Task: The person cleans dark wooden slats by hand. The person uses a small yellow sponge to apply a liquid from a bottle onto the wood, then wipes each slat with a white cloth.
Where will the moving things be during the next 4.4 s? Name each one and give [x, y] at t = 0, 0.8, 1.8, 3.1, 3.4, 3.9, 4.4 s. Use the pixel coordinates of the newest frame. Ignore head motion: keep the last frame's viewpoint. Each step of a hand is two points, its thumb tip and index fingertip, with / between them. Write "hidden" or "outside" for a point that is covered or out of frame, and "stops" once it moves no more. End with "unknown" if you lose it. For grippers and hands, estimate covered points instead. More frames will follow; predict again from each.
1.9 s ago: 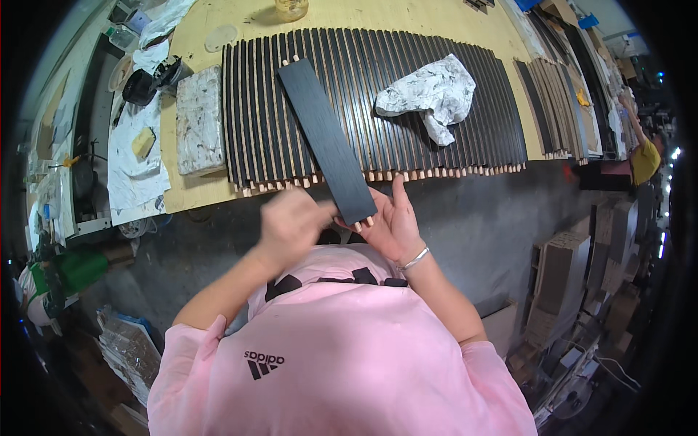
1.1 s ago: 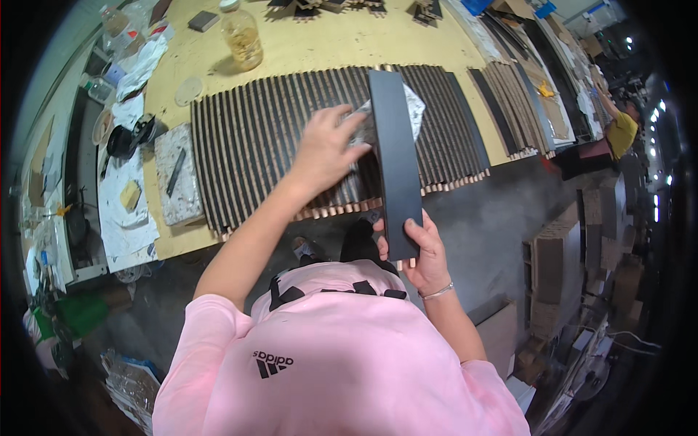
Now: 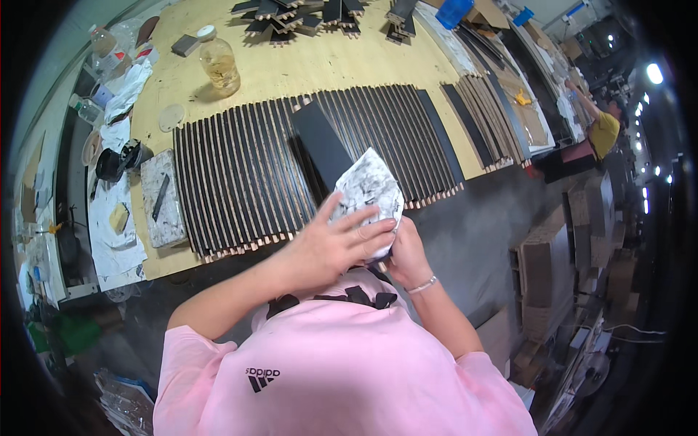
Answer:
dark wooden slat with dowels: [332, 163] [330, 171] [398, 183] [379, 153] [398, 151] [451, 214] [474, 173]
stained white cloth: [369, 198] [333, 219] [336, 242] [312, 232] [303, 223] [326, 220] [387, 208]
left hand: [347, 245]/[377, 223] [351, 209]/[349, 195] [352, 239]/[352, 226] [327, 234]/[318, 211] [317, 219]/[314, 200] [325, 212]/[334, 192] [388, 203]/[389, 198]
right hand: [400, 202]/[372, 210] [378, 218]/[370, 221] [399, 166]/[401, 155] [343, 208]/[347, 181] [334, 201]/[344, 163] [395, 198]/[391, 189] [427, 173]/[447, 159]

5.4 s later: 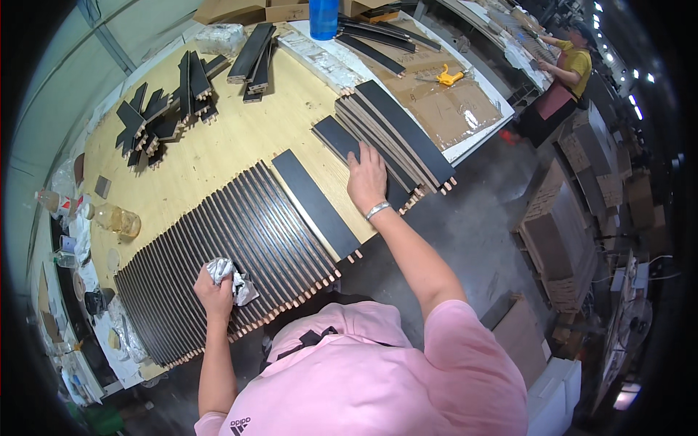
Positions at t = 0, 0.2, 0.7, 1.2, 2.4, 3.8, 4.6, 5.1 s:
stained white cloth: [231, 279] [230, 279] [231, 280] [231, 279] [213, 268] [182, 264] [174, 275] [173, 275]
left hand: [226, 271]/[222, 266] [225, 269]/[220, 265] [225, 269]/[221, 264] [225, 269]/[221, 264] [212, 318]/[209, 297] [171, 263]/[165, 252] [126, 287]/[128, 283] [134, 294]/[122, 281]
right hand: [356, 169]/[354, 152] [356, 170]/[353, 152] [357, 170]/[353, 154] [344, 157]/[338, 141] [214, 214]/[198, 207] [167, 236]/[156, 235] [204, 223]/[193, 205] [172, 253]/[169, 256]

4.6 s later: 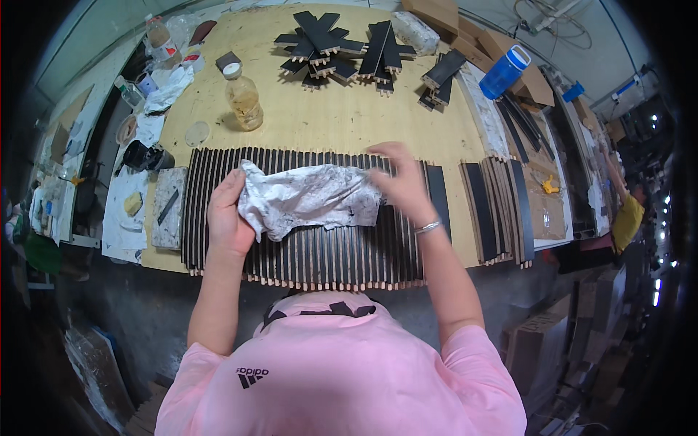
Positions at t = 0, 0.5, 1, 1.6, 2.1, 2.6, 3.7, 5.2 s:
stained white cloth: [309, 198] [318, 200] [288, 209] [249, 208] [264, 193] [276, 193] [254, 207] [438, 176]
clear bottle of yellowish liquid: [243, 99] [243, 99] [243, 99] [245, 96] [278, 149] [318, 140] [278, 101] [259, 103]
left hand: [238, 173]/[246, 171] [243, 186]/[236, 164] [277, 211]/[281, 196] [237, 203]/[240, 187] [251, 182]/[252, 161] [250, 169]/[267, 162] [224, 190]/[244, 182] [458, 192]/[464, 183]
right hand: [370, 177]/[367, 155] [337, 181]/[328, 182] [294, 150]/[286, 154] [243, 113]/[261, 82] [303, 165]/[286, 132] [336, 149]/[314, 128] [272, 122]/[288, 85] [466, 248]/[482, 238]

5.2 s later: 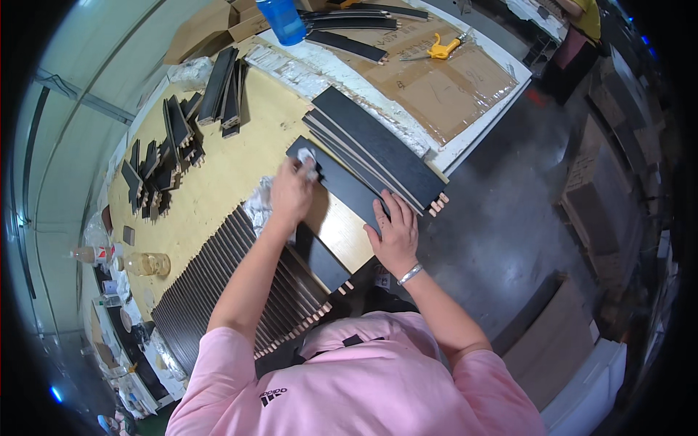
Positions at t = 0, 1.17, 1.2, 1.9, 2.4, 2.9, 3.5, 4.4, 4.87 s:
dark wooden slat with dowels: [313, 252] [313, 252] [313, 252] [294, 227] [259, 267] [230, 293] [237, 311] [235, 267] [237, 319]
stained white cloth: [275, 191] [292, 206] [300, 210] [215, 317] [257, 316] [244, 327] [227, 322] [251, 346] [199, 298]
left hand: [314, 179]/[313, 164] [341, 189]/[337, 183] [353, 204]/[351, 197] [167, 309]/[180, 295] [276, 322]/[277, 304] [242, 329]/[241, 315] [207, 304]/[205, 292] [256, 352]/[254, 343] [184, 283]/[179, 274]
right hand: [368, 227]/[377, 202] [369, 227]/[377, 202] [371, 227]/[378, 201] [316, 258]/[310, 226] [286, 257]/[268, 265] [250, 276]/[237, 294] [258, 297]/[247, 317] [259, 254]/[238, 277] [261, 315]/[258, 323]

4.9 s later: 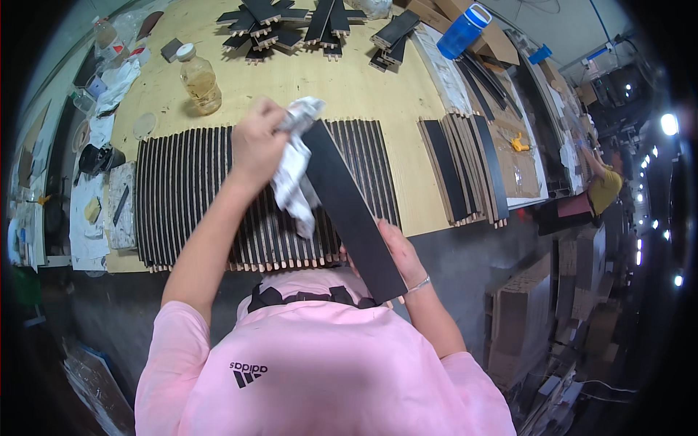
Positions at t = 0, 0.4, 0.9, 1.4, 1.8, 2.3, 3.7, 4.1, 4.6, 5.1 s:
dark wooden slat with dowels: [346, 209] [350, 214] [364, 187] [386, 179] [365, 192] [365, 195] [370, 209] [371, 205] stops
stained white cloth: [294, 161] [307, 211] [303, 185] [350, 222] [351, 207] [348, 229] [354, 223] [353, 242] [363, 219] [367, 244]
left hand: [290, 135]/[298, 123] [314, 162]/[319, 159] [293, 141]/[303, 142] [366, 235]/[393, 225] [347, 206]/[372, 190] [351, 236]/[370, 217] [358, 229]/[379, 212] [361, 245]/[385, 227] [366, 222]/[373, 204] [377, 245]/[383, 237]
right hand: [382, 218]/[350, 227] [385, 227]/[357, 228] [370, 236]/[365, 207] [406, 180]/[373, 180] [383, 188]/[352, 189] [380, 195]/[354, 201] [389, 200]/[361, 200] [387, 200]/[360, 202] [393, 196]/[366, 192] [398, 191]/[387, 218]

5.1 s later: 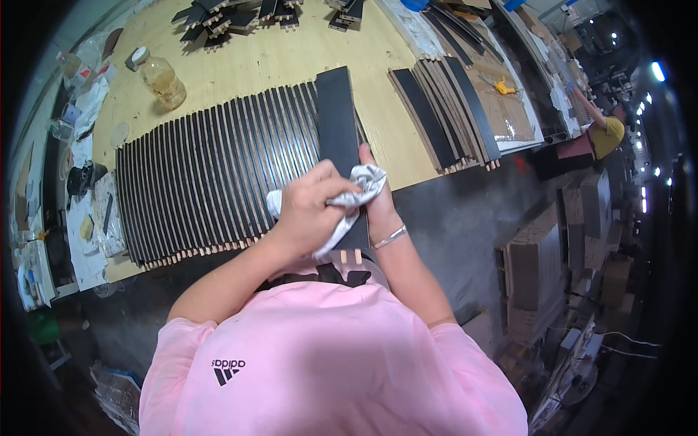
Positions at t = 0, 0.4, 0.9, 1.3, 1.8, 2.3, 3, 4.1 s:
dark wooden slat with dowels: [341, 155] [377, 125] [335, 112] [260, 149] [177, 170] [152, 181] [171, 189] [229, 173]
stained white cloth: [344, 202] [301, 208] [231, 157] stops
small yellow sponge: [86, 227] [86, 227] [86, 227] [86, 227] [86, 227] [87, 222] [148, 259] [156, 280]
left hand: [352, 201]/[358, 191] [285, 201]/[299, 185] [314, 195]/[317, 184] [245, 222]/[256, 215] [126, 220]/[122, 212] [92, 227]/[83, 220] [154, 271]/[145, 255] [169, 290]/[150, 274]
right hand: [370, 142]/[361, 172] [406, 119]/[359, 129] [345, 121]/[311, 125] [260, 183]/[244, 166] [184, 153]/[171, 167] [148, 180]/[153, 176] [164, 185]/[167, 170] [229, 151]/[249, 135]

